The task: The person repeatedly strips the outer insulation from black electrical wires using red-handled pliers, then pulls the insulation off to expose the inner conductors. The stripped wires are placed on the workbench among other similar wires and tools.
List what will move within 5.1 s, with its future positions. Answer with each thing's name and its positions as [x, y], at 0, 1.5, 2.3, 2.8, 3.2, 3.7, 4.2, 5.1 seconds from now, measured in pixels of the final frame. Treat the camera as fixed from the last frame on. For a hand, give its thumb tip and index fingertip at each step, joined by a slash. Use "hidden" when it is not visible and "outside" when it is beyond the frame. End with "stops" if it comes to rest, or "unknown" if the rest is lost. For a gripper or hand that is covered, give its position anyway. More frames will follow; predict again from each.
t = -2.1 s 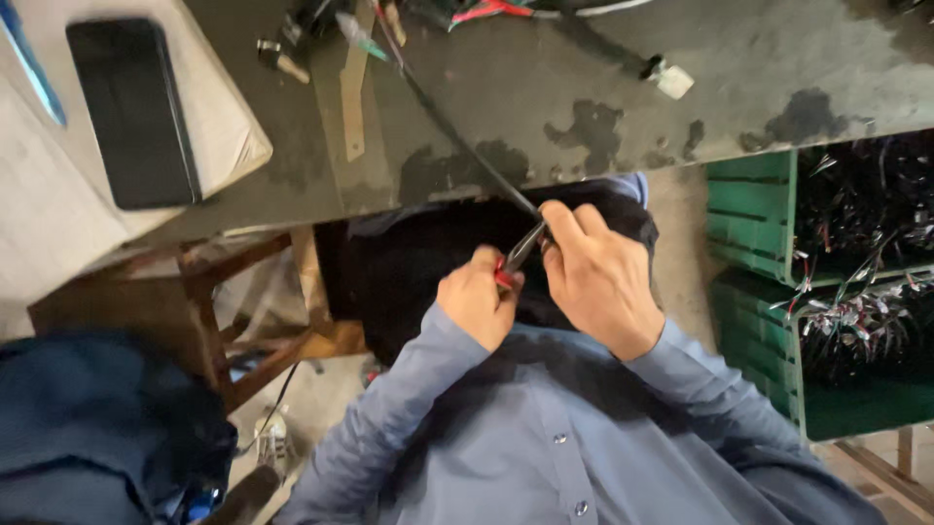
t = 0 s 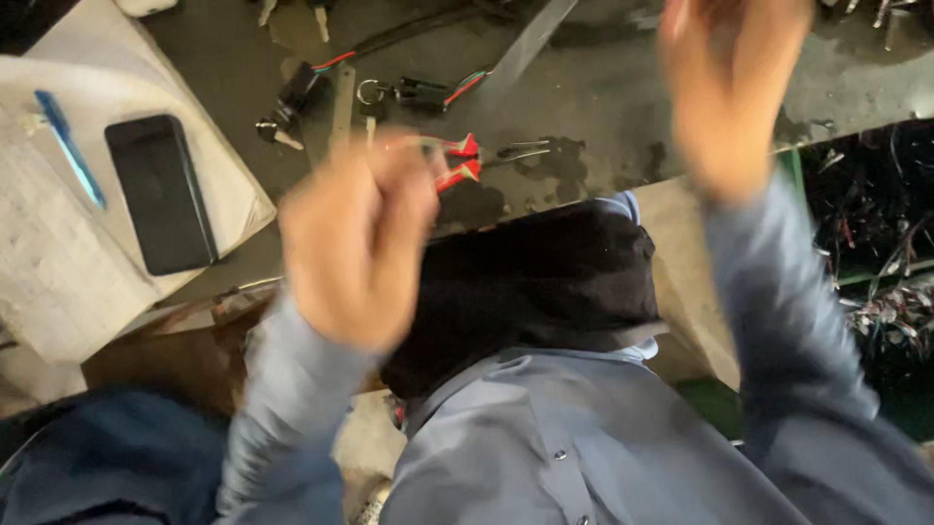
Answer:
red-handled needle-nose pliers: [467, 159] [467, 159] [467, 159] [467, 159] [412, 271] [357, 163] [357, 163] hidden
ignition switch with black cable: hidden [386, 238] [373, 242] [540, 180] [472, 171] [437, 181] [491, 171] [514, 159]
left hand: [421, 194]/[425, 181] [466, 287]/[443, 256] [489, 320]/[495, 281] [493, 249]/[440, 171] [428, 271]/[402, 250] [494, 261]/[501, 246] [342, 194]/[305, 173] [466, 262]/[447, 240]
right hand: outside [485, 296]/[488, 259] [499, 305]/[504, 281] [570, 277]/[545, 258] [526, 275]/[522, 240] [502, 280]/[510, 238] [524, 266]/[529, 225] [548, 251]/[545, 223]

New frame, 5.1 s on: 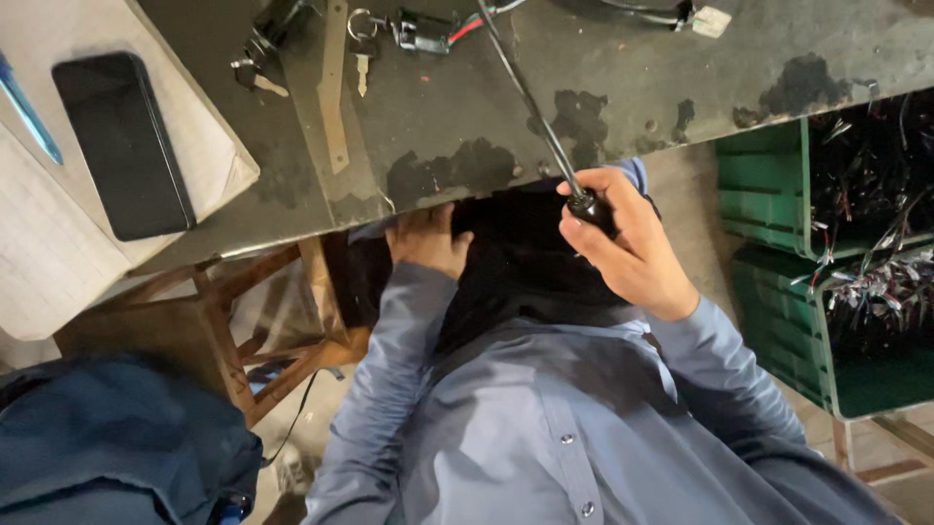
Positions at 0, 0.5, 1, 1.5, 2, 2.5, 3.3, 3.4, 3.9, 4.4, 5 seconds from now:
ignition switch with black cable: [540, 121] [610, 46] outside outside outside outside outside outside outside outside outside
ignition switch with black cable and white connector: [518, 3] [518, 3] [518, 3] outside outside stops
left hand: [472, 233]/[452, 209] [465, 234]/[452, 214] [436, 133]/[406, 94] [450, 95]/[425, 50] [450, 110]/[425, 61] [442, 108]/[422, 79] [469, 129]/[389, 59] [473, 148]/[420, 87] [586, 193]/[572, 168] [375, 117]/[368, 160] [449, 95]/[431, 120]
right hand: [570, 225]/[568, 195] [617, 138]/[634, 100] [599, 64]/[618, 40] [593, 92]/[615, 58] [591, 75]/[618, 44] [593, 76]/[617, 44] [587, 81]/[612, 51] [593, 75]/[616, 40] [598, 76]/[621, 37] [588, 83]/[612, 46] [588, 94]/[610, 53]

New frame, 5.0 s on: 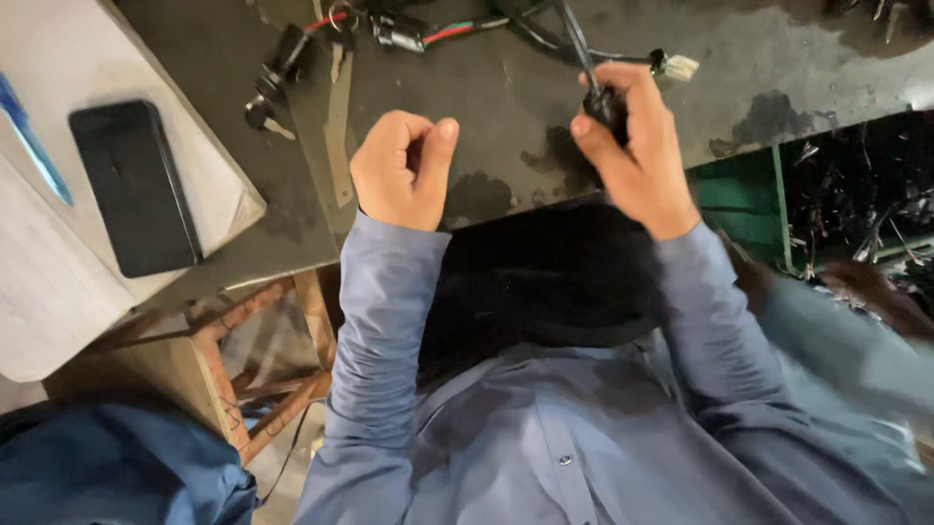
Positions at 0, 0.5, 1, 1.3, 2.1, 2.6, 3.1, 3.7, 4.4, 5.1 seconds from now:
red-handled needle-nose pliers: hidden hidden hidden hidden [778, 359] [732, 367] [517, 313] [513, 284] [492, 284] [491, 289]
ignition switch with black cable: [574, 32] [603, 33] [685, 75] [626, 97] [604, 17] [588, 39] [501, 116] [443, 205] [437, 176] [442, 231]
left hand: [450, 124]/[434, 146] [461, 149]/[443, 169] [534, 265]/[513, 271] [523, 183]/[494, 150] [721, 395]/[714, 192] [694, 402]/[687, 346] [520, 355]/[527, 326] [529, 285]/[527, 254] [503, 288]/[486, 275] [514, 289]/[499, 266]
right hand: [577, 122]/[595, 86] [601, 136]/[621, 105] [650, 187]/[668, 156] [617, 240]/[631, 202] [596, 97]/[621, 68] [586, 126]/[604, 104] [539, 234]/[531, 202] [550, 295]/[519, 244] [534, 254]/[532, 220] [526, 299]/[536, 271]

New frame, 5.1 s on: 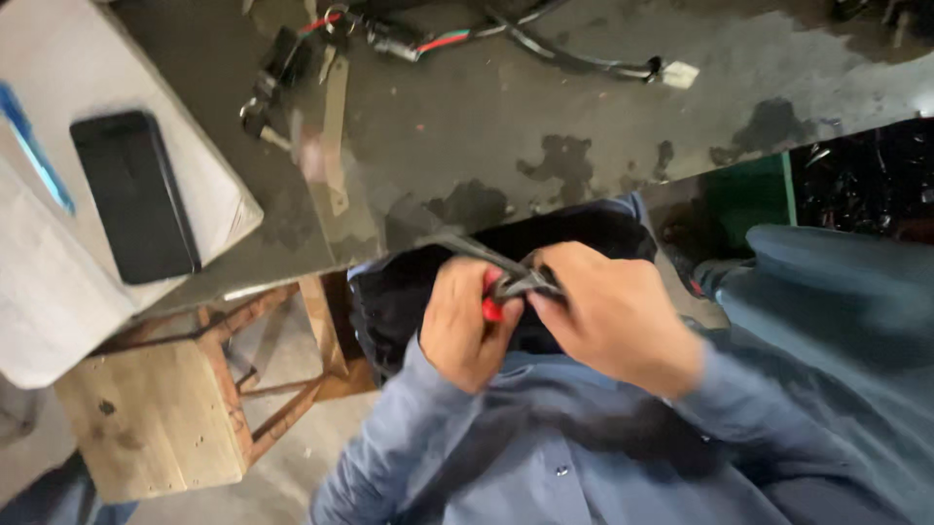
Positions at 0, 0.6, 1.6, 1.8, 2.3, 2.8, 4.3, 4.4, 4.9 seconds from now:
red-handled needle-nose pliers: [496, 296] [506, 98] [506, 98] [506, 98] [506, 98] [506, 98] [536, 92] [520, 129] [516, 274]
ignition switch with black cable: [445, 241] [560, 41] hidden hidden hidden hidden hidden hidden hidden
ignition switch with black cable and white connector: [508, 25] [529, 22] [584, 244] [605, 231] [324, 274] [388, 162] [545, 82] [564, 70] [465, 164]
left hand: [519, 296]/[503, 273] [493, 76]/[501, 39] [514, 295]/[518, 293] [544, 308]/[531, 282] [357, 276]/[410, 290] [482, 265]/[461, 232] [541, 132]/[519, 64] [528, 157]/[515, 120] [531, 275]/[524, 252]
right hand: [530, 307]/[540, 279] [639, 106]/[650, 62] [572, 250]/[558, 256] [627, 163]/[593, 180] [477, 302]/[482, 269] [494, 283]/[492, 244] [567, 235]/[574, 202] [572, 229]/[578, 198] [551, 280]/[528, 235]

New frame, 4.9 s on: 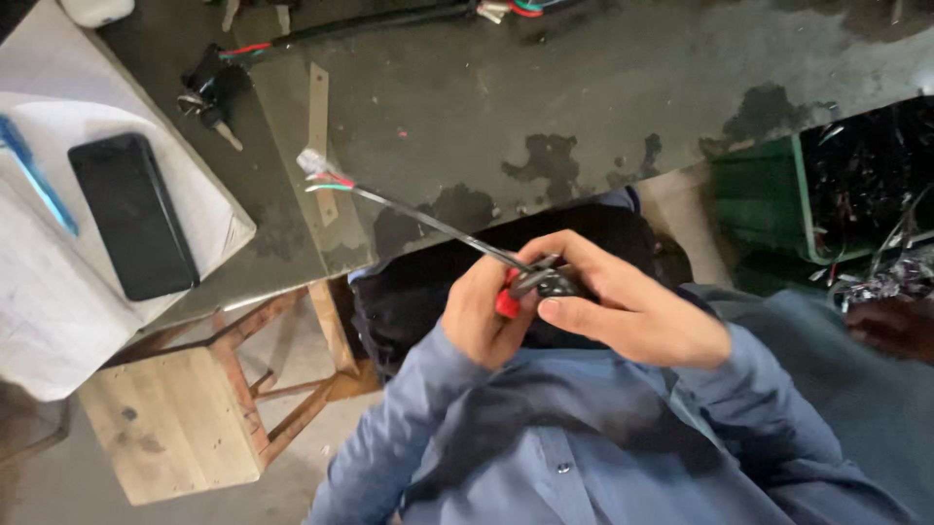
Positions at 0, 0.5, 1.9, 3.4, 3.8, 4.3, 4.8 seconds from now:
red-handled needle-nose pliers: [512, 293] [490, 305] [477, 129] [481, 102] stops
ignition switch with black cable and white connector: [438, 225] [415, 212] hidden hidden hidden hidden hidden
ignition switch with black cable and keys: [343, 26] [343, 26] [343, 26] [385, 229] [343, 264] [362, 229] [356, 246]
left hand: [527, 295]/[519, 273] [495, 309]/[478, 298] [458, 167]/[434, 114] [411, 273]/[452, 282] [377, 308]/[416, 312] [463, 290]/[453, 261] [479, 297]/[461, 269]
right hand: [544, 307]/[520, 261] [516, 284]/[506, 250] [743, 181]/[782, 159] [497, 347]/[478, 332] [494, 332]/[477, 321] [492, 313]/[486, 285] [488, 312]/[477, 278]

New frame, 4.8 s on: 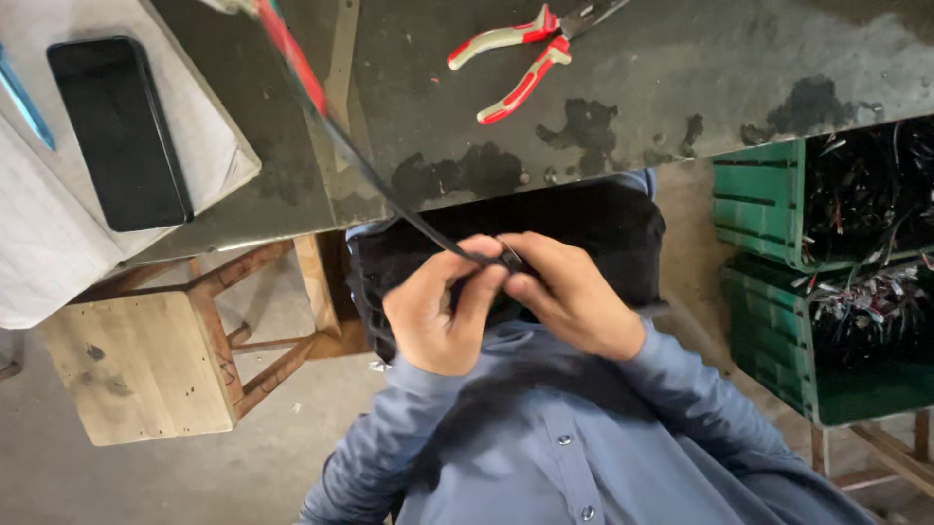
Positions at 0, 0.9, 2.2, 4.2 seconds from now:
red-handled needle-nose pliers: [546, 42] [546, 42] [497, 277] [471, 83]
ignition switch with black cable and keys: [387, 193] [468, 181] [461, 154] hidden
left hand: [501, 267]/[485, 235] [561, 290]/[541, 200] [508, 285]/[489, 270] [505, 282]/[467, 233]
right hand: [508, 285]/[498, 247] [589, 290]/[584, 258] [532, 261]/[529, 226] [707, 150]/[700, 88]

